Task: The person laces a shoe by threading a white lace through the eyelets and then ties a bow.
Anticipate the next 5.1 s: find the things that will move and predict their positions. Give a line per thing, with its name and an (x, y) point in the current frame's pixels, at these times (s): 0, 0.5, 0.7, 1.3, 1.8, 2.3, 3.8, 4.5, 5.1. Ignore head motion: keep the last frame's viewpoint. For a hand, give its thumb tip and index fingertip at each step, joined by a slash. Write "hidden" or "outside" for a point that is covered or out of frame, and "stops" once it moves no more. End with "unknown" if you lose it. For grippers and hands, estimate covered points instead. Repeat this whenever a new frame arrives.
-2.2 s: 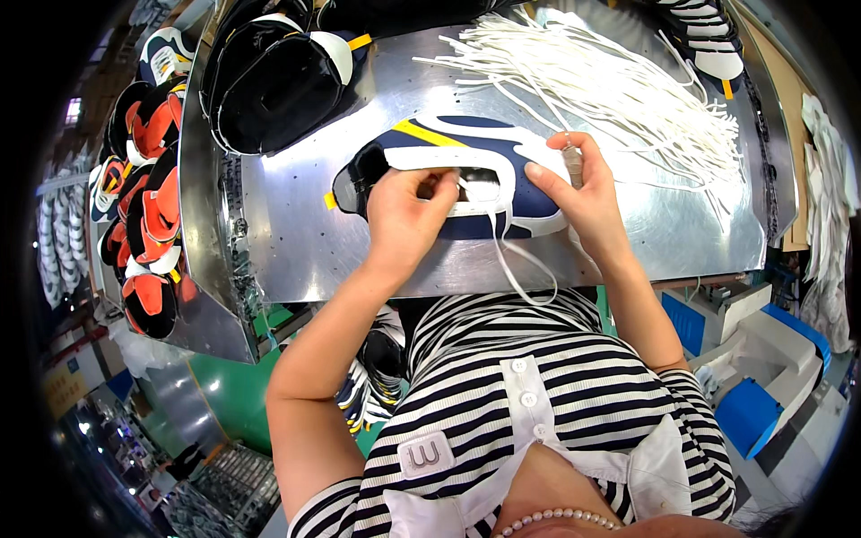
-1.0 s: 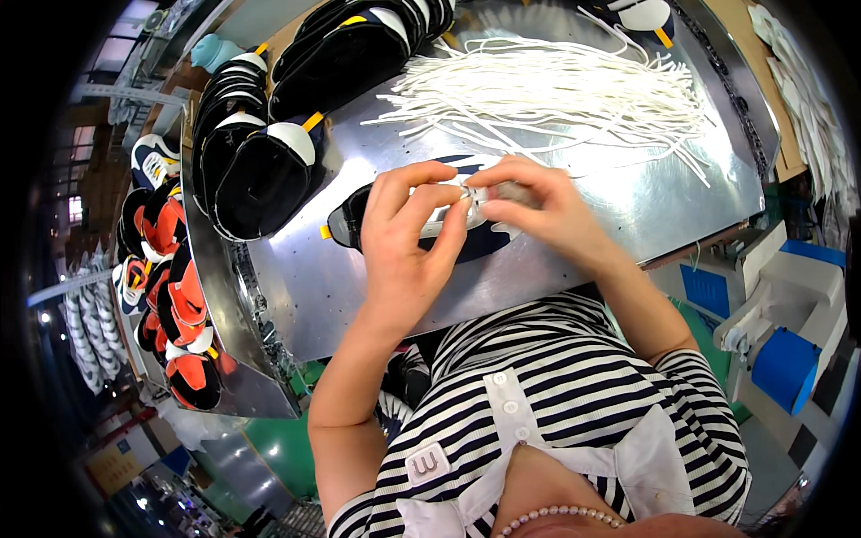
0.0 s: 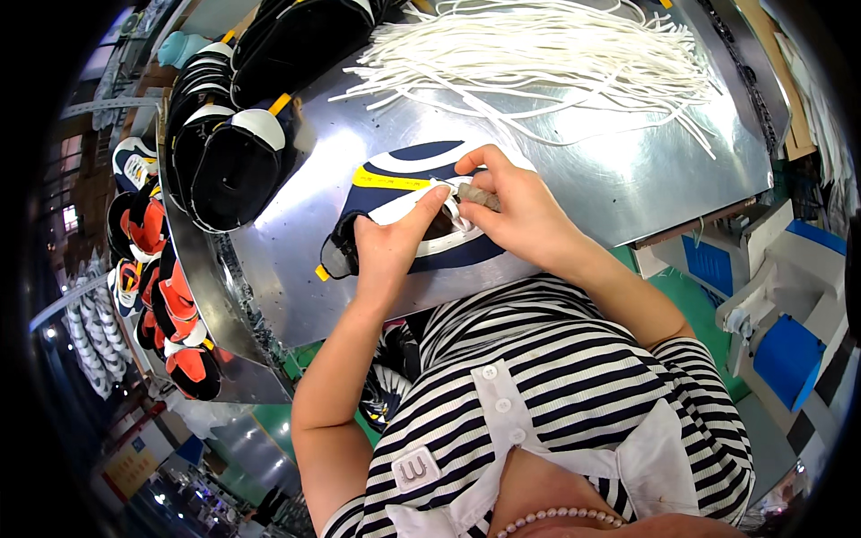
white shoelace: (457, 215) (468, 221) (469, 221) (449, 212) (450, 207) (451, 202) (432, 214) (420, 235) (446, 232)
lacing awl: (476, 196) (503, 205) (499, 201) hidden hidden hidden (446, 223) (433, 229) (491, 91)
left hand: (444, 193)/(435, 184) (454, 206)/(441, 194) (450, 207)/(440, 198) (432, 214)/(441, 232) (438, 216)/(446, 223) (433, 201)/(423, 185) (439, 240)/(427, 234) (447, 258)/(431, 253) (450, 271)/(429, 248)
right hand: (461, 207)/(465, 173) (485, 206)/(492, 201) (483, 206)/(492, 200) (453, 204)/(460, 185) (448, 209)/(456, 191) (444, 179)/(444, 164) (445, 231)/(453, 211) (442, 237)/(431, 223) (454, 116)/(434, 98)

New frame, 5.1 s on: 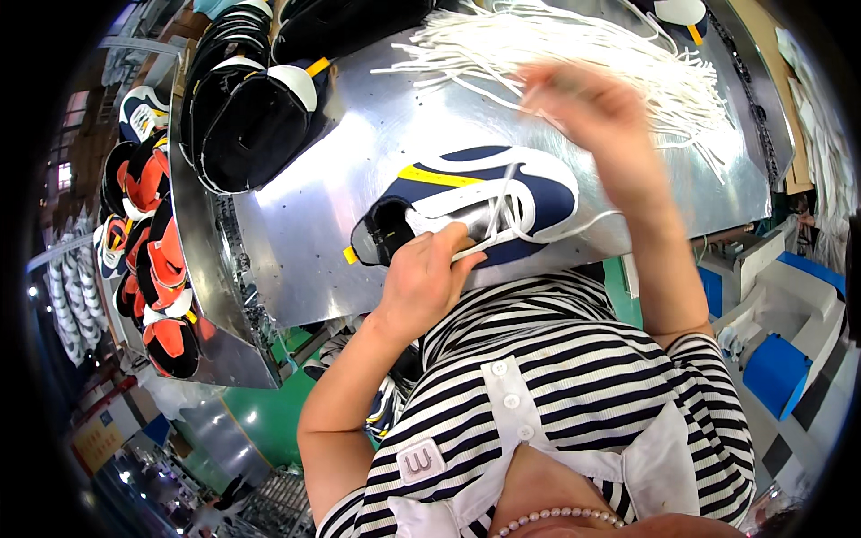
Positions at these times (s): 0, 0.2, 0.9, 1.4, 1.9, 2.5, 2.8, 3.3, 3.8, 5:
navy and white shoe upper: (467, 204) (452, 215) (448, 216) (448, 198) (441, 174) (417, 157) (435, 170) (429, 174) (432, 171) (419, 209)
white shoelace: (506, 208) (488, 220) (476, 228) (475, 195) (475, 195) (459, 155) (477, 183) (462, 168) (461, 168) (460, 227)
lacing awl: (568, 86) (489, 169) (487, 202) (548, 174) (519, 209) (510, 171) (514, 233) (493, 145) (514, 202) (465, 200)
left hand: (479, 258)/(466, 229) (470, 226)/(410, 177) (455, 217)/(423, 192) (432, 198)/(407, 172) (464, 213)/(444, 183) (463, 201)/(454, 180) (449, 205)/(449, 188) (466, 204)/(442, 191) (467, 199)/(443, 196) (455, 242)/(450, 238)
right hand: (531, 100)/(512, 80) (463, 188)/(458, 181) (485, 211)/(489, 198) (534, 188)/(546, 174) (515, 223)/(516, 205) (472, 188)/(484, 188) (493, 252)/(488, 235) (466, 154)/(469, 142) (501, 206)/(508, 201) (457, 218)/(447, 195)

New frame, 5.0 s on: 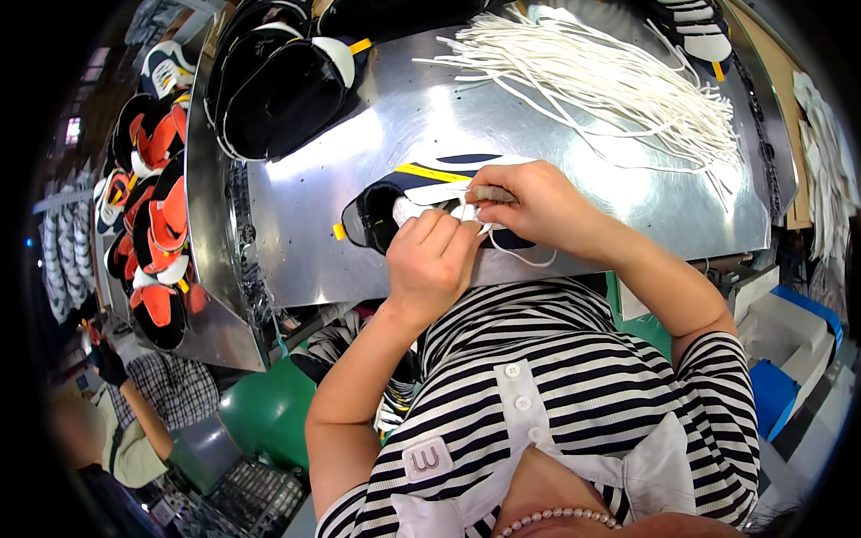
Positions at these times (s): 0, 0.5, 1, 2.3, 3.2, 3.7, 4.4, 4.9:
navy and white shoe upper: (444, 199) (453, 196) (446, 207) (440, 211) (455, 190) (468, 185) stops
white shoelace: (482, 222) (492, 204) (478, 211) (477, 210) (466, 185) (482, 191) stops
lacing awl: (491, 195) (526, 157) (485, 164) (501, 172) (491, 308) (509, 224) (507, 223) (515, 187)
left hand: (476, 236)/(472, 230) (483, 238)/(461, 199) (464, 195)/(426, 171) (458, 204)/(418, 160) (436, 166)/(426, 149) (457, 228)/(447, 213) (468, 221)/(453, 207) (476, 230)/(470, 211)
right hand: (482, 212)/(474, 189) (496, 171)/(489, 162) (465, 177)/(465, 169) (484, 178)/(484, 161) (470, 300)/(465, 302) (489, 233)/(494, 231) (501, 226)/(505, 216) (488, 222)/(495, 216)

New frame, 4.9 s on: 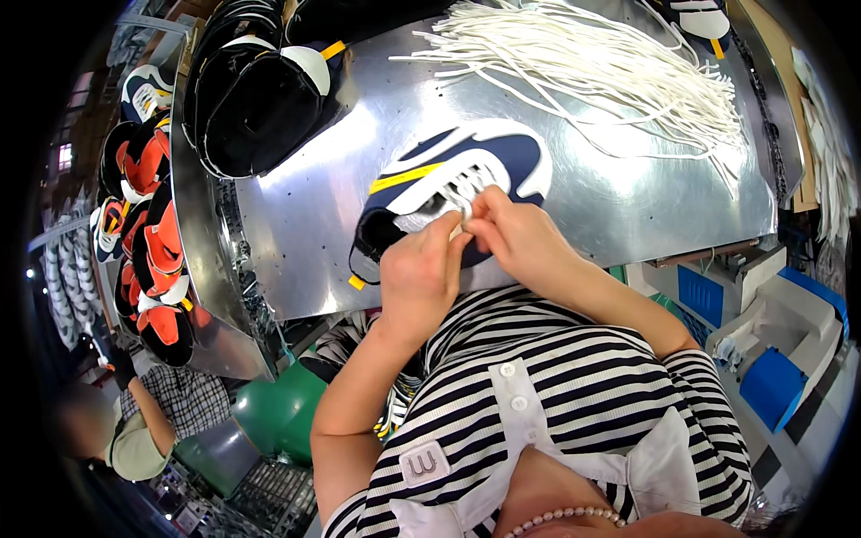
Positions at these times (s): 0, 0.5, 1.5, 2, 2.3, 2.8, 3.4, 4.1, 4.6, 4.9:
navy and white shoe upper: (451, 188) (458, 215) (457, 226) (457, 234) (444, 240) (273, 236) (196, 199) (211, 83) (218, 82) (218, 82)
white shoelace: (463, 191) (485, 216) (485, 216) (485, 216) (485, 220) (328, 227) (252, 138) (210, 83) stops
lacing awl: (503, 189) (508, 153) (533, 183) (527, 199) (548, 166) (504, 159) hidden hidden hidden hidden
navy and white shoe upper: (265, 112) (265, 112) (265, 112) (265, 112) (265, 112) (265, 112) (274, 98) (354, 227) (360, 156) (412, 157)
left hand: (466, 237)/(458, 218) (462, 272)/(445, 258) (447, 199)/(430, 223) (447, 191)/(434, 211) (405, 265)/(365, 254) (297, 228)/(268, 210) (231, 171)/(211, 162) (282, 71)/(253, 56) (470, 109)/(444, 80) (302, 215)/(286, 162)
right hand: (478, 227)/(486, 220) (494, 161)/(495, 151) (515, 197)/(518, 190) (518, 208)/(521, 197) (530, 172)/(532, 176) (485, 166)/(489, 167) (341, 93)/(322, 88) (523, 112)/(514, 101) (458, 73)/(458, 67) unknown

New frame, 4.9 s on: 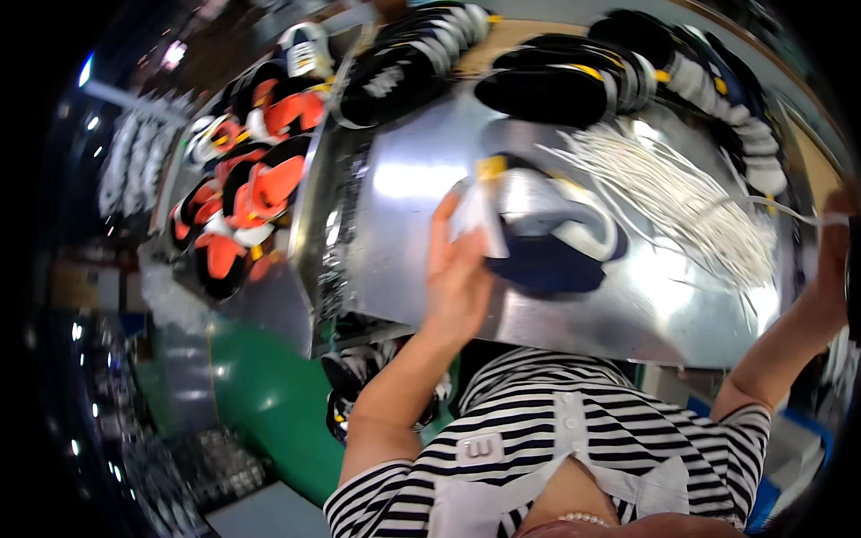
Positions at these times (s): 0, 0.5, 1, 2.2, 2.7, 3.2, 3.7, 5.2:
lacing awl: hidden (599, 237) (577, 237) (606, 279) hidden hidden hidden hidden
navy and white shoe upper: (541, 229) (520, 254) (509, 270) (529, 258) (562, 265) (513, 254) (471, 260) (501, 307)
white shoelace: (774, 206) (573, 296) (573, 304) (586, 296) (616, 311) (598, 304) (513, 301) (590, 356)
left hand: (476, 231)/(464, 190) (505, 270)/(498, 247) (539, 234)/(540, 257) (565, 253)/(572, 251) (604, 279)/(603, 256) (564, 243)/(581, 231) (484, 258)/(506, 252) (544, 296)/(542, 278)

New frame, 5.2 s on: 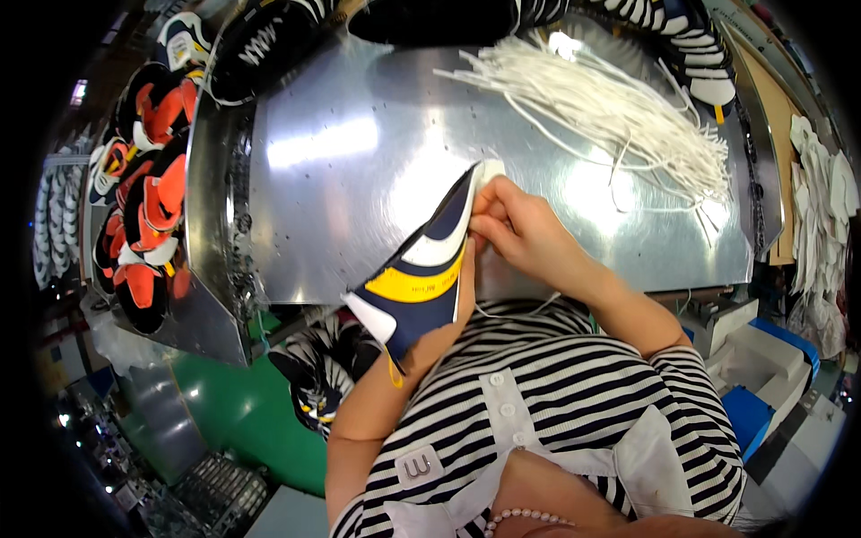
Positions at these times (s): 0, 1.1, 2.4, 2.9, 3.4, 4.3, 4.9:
lacing awl: hidden (487, 198) (493, 174) (503, 226) (507, 227) (561, 170) (556, 178)
navy and white shoe upper: (424, 262) (404, 177) (425, 204) (437, 202) (439, 202) (451, 195) (445, 204)
white shoelace: (538, 307) (463, 240) (484, 218) (485, 227) (485, 226) (501, 251) (494, 255)
left hand: (470, 244)/(463, 223) (439, 215)/(438, 198) (472, 215)/(458, 210) (469, 208)/(453, 207) (470, 208)/(457, 209) (473, 241)/(480, 226) (450, 199)/(449, 201)
right hand: (474, 220)/(475, 216) (454, 207)/(466, 207) (465, 180)/(462, 173) (505, 227)/(507, 226) (509, 226)/(514, 227) (524, 188)/(538, 154) (518, 183)/(537, 166)

